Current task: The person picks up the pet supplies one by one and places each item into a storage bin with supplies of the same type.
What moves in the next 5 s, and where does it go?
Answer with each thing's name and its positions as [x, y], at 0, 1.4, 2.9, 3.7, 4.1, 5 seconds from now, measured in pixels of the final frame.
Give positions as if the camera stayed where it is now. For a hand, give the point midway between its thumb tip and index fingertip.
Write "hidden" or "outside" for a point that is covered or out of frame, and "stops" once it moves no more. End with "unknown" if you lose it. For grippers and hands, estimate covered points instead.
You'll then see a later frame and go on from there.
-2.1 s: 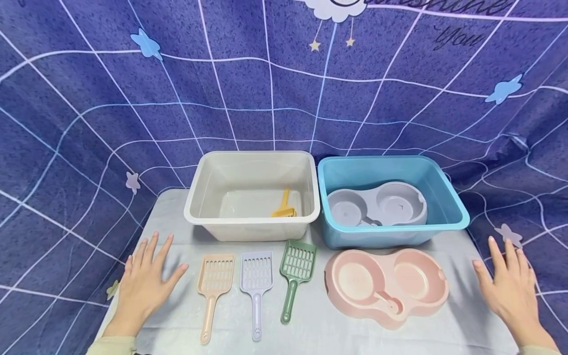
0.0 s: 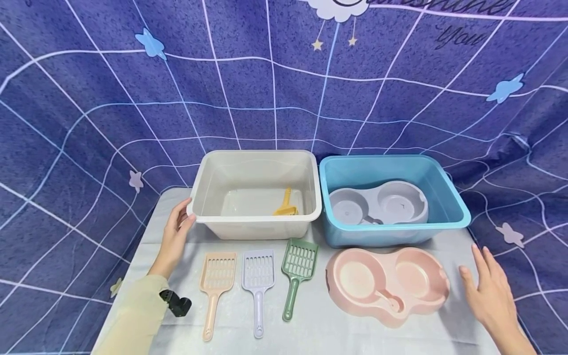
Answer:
right hand: [466, 255] [449, 261] [380, 267] [348, 272] [333, 275] [310, 285]

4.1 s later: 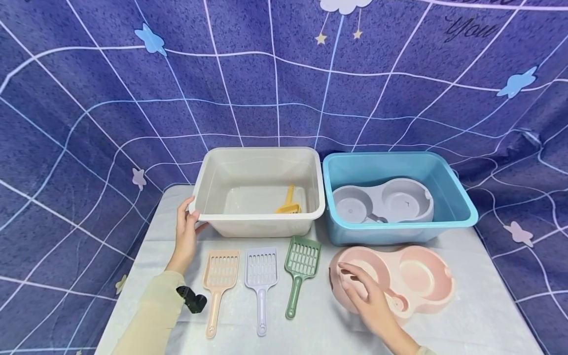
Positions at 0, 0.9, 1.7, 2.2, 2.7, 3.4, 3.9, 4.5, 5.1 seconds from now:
right hand: [336, 274] [313, 284] [301, 290] [296, 292] [295, 290] [293, 287] [295, 289] stops

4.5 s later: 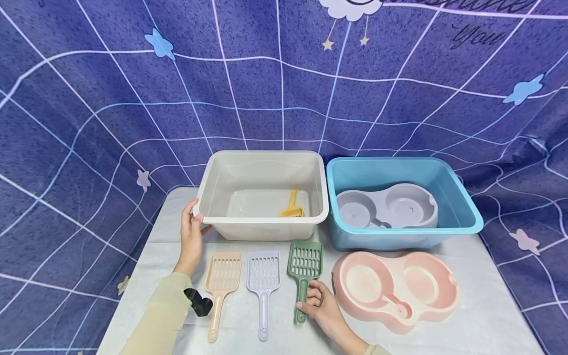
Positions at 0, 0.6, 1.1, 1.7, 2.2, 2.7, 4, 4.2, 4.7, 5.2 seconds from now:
green litter scoop: [304, 273] [304, 276] [304, 277] [306, 277] [307, 281] [305, 277] [299, 243] [301, 237] [299, 227] [294, 215]
right hand: [297, 292] [299, 296] [299, 300] [303, 304] [307, 309] [306, 307] [295, 274] [295, 268] [295, 255] [290, 243]

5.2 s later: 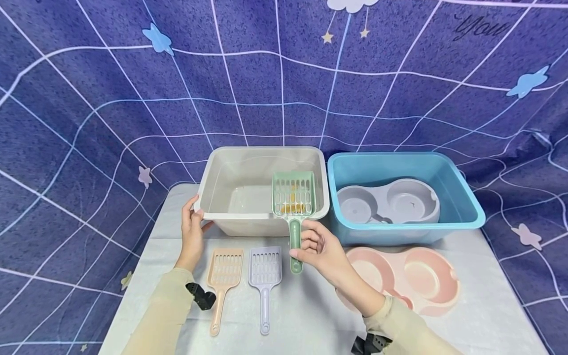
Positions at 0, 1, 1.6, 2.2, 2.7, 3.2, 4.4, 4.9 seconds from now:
green litter scoop: [294, 211] [290, 187] [285, 174] [285, 171] [288, 170] [280, 176] [259, 208] [259, 208]
right hand: [290, 239] [286, 209] [282, 194] [283, 186] [284, 185] [282, 186] [285, 190] [280, 204]

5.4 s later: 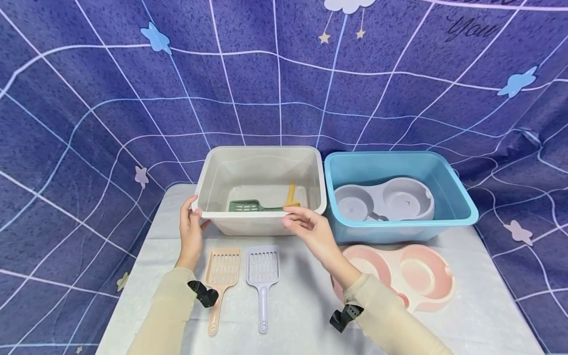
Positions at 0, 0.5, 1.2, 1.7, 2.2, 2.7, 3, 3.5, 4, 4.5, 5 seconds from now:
right hand: [278, 217] [279, 230] [278, 254] [272, 276] [271, 286] [271, 296] [268, 300] [263, 302] stops

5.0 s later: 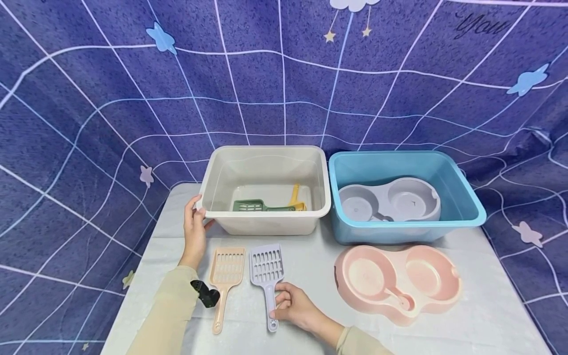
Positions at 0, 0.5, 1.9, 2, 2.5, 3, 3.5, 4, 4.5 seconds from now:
lavender litter scoop: [268, 279] [271, 280] [271, 263] [273, 261] [281, 247] [294, 223] [295, 209] [293, 196] [294, 188]
right hand: [266, 302] [271, 302] [272, 292] [273, 289] [280, 275] [291, 252] [291, 237] [290, 221] [290, 211]

